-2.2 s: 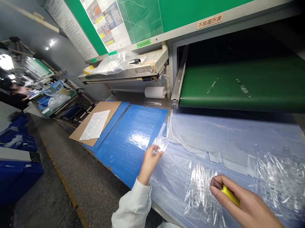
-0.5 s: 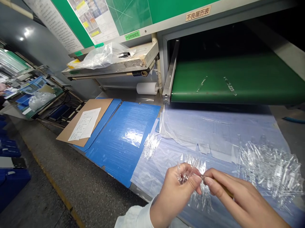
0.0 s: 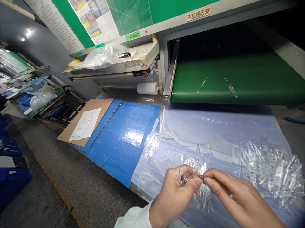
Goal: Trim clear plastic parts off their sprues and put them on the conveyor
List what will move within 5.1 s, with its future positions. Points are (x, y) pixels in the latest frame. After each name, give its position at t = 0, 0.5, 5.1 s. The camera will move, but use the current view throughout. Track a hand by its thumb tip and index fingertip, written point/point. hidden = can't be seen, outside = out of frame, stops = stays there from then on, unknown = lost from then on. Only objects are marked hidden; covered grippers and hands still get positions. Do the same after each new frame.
yellow-handled cutters: (224, 188) (237, 168) hidden
bunch of clear plastic parts: (187, 177) (178, 178) (187, 170)
left hand: (202, 177)/(199, 185) (197, 178)/(195, 187) (207, 169)/(202, 174)
right hand: (204, 179)/(206, 192) (220, 162)/(223, 165) unknown

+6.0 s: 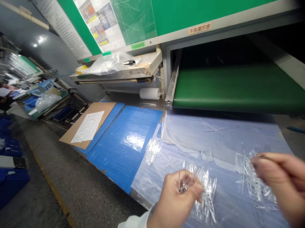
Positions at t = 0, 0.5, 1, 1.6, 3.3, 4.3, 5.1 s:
yellow-handled cutters: hidden (229, 173) (217, 178) (204, 184) (216, 127) (227, 175) (233, 185)
bunch of clear plastic parts: (186, 182) (182, 180) (184, 181) (185, 182) (154, 154) (194, 165) (200, 175)
clear plastic sprue with parts: (212, 128) (212, 128) (212, 128) (212, 128) (207, 121) hidden hidden
left hand: (204, 183)/(200, 194) (204, 179)/(199, 186) (201, 180)/(197, 185) (201, 184)/(198, 190) (158, 155)/(161, 156) (216, 174)/(213, 173) (218, 180)/(214, 186)

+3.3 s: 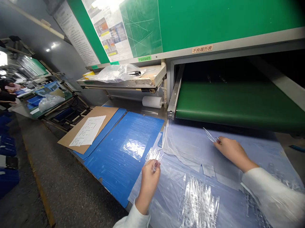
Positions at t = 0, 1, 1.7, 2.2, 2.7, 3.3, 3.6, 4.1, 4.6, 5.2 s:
yellow-handled cutters: (219, 141) (233, 197) (239, 208) (244, 217) (234, 214) (224, 211) (219, 210) (240, 227) (251, 208) (250, 168)
bunch of clear plastic parts: (155, 165) (198, 182) (204, 194) (204, 196) (198, 197) (194, 197) (198, 200) (200, 204) (195, 204) (173, 181)
left hand: (159, 166)/(162, 168) (222, 194)/(218, 193) (224, 202)/(220, 208) (224, 204)/(220, 213) (219, 209)/(218, 213) (209, 203)/(208, 206) (215, 209)/(213, 211) (213, 208)/(211, 219) (213, 215)/(212, 219) (176, 187)/(176, 185)
right hand: (213, 141)/(222, 149) (231, 196)/(229, 213) unknown

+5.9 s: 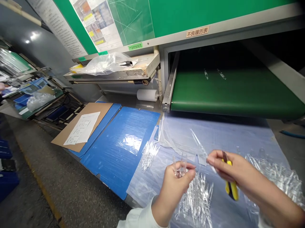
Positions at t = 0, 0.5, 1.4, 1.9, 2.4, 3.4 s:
yellow-handled cutters: (230, 177) (233, 216) (214, 183) (233, 198) (233, 199) (247, 182)
bunch of clear plastic parts: (180, 171) (188, 167) (188, 171) (192, 179) (193, 181) (190, 189)
left hand: (193, 171)/(193, 170) (203, 168)/(201, 172) (203, 175)/(198, 177) (209, 185)/(206, 186) (215, 188)/(207, 191) (208, 197)/(205, 202)
right hand: (203, 155)/(209, 165) (200, 190)/(210, 207) (210, 180)/(209, 195) (207, 188)/(209, 200) (208, 189)/(208, 202) (225, 174)/(229, 175)

